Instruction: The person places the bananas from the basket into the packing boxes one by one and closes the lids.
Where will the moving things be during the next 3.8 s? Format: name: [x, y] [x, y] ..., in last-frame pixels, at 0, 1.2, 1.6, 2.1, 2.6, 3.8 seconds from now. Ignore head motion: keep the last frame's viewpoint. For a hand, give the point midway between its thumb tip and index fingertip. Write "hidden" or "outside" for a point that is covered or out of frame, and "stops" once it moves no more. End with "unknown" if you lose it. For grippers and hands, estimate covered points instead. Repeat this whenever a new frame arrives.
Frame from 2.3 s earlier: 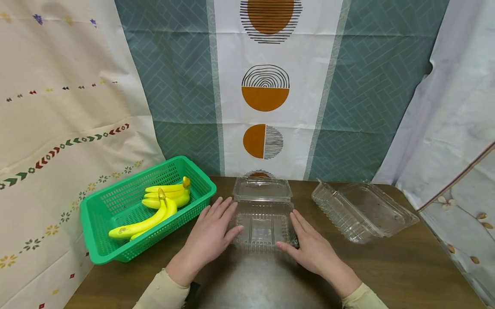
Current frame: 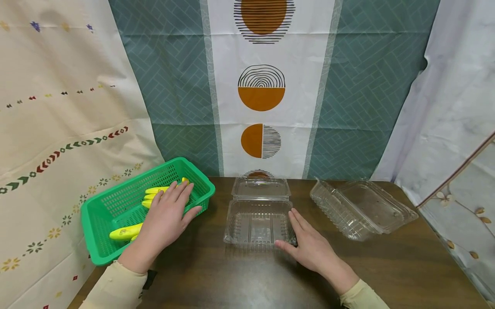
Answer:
left hand: [193, 199] [171, 196] [162, 198] [155, 202] [151, 206] [150, 215]

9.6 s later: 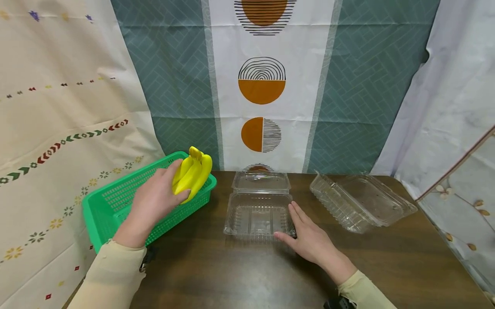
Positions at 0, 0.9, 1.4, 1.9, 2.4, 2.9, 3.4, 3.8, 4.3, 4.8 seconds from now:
bunch of yellow bananas: [191, 176] [223, 180] [241, 182] [250, 188] [257, 195] [259, 198] [260, 201] [262, 204] stops
left hand: [182, 176] [217, 181] [235, 182] [244, 189] [252, 196] [253, 200] [254, 203] [254, 206] stops

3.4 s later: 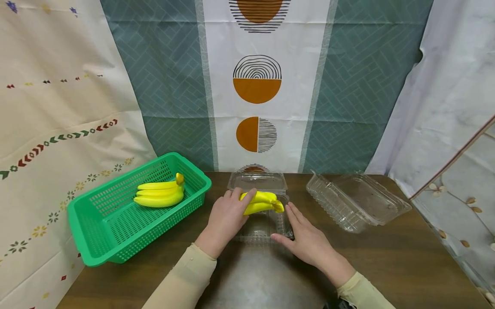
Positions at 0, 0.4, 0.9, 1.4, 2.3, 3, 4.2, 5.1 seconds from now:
left hand: [250, 205] [251, 207] [252, 208] [253, 209] [252, 210] [254, 212] [248, 205] [238, 193]

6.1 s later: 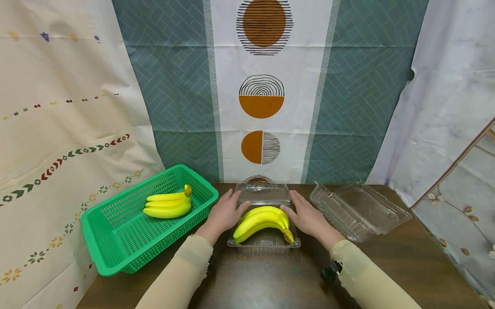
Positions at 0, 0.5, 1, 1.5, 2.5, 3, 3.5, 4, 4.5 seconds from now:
left hand: [242, 197] [241, 198] [241, 199] [241, 198] [240, 189] [240, 186] unknown

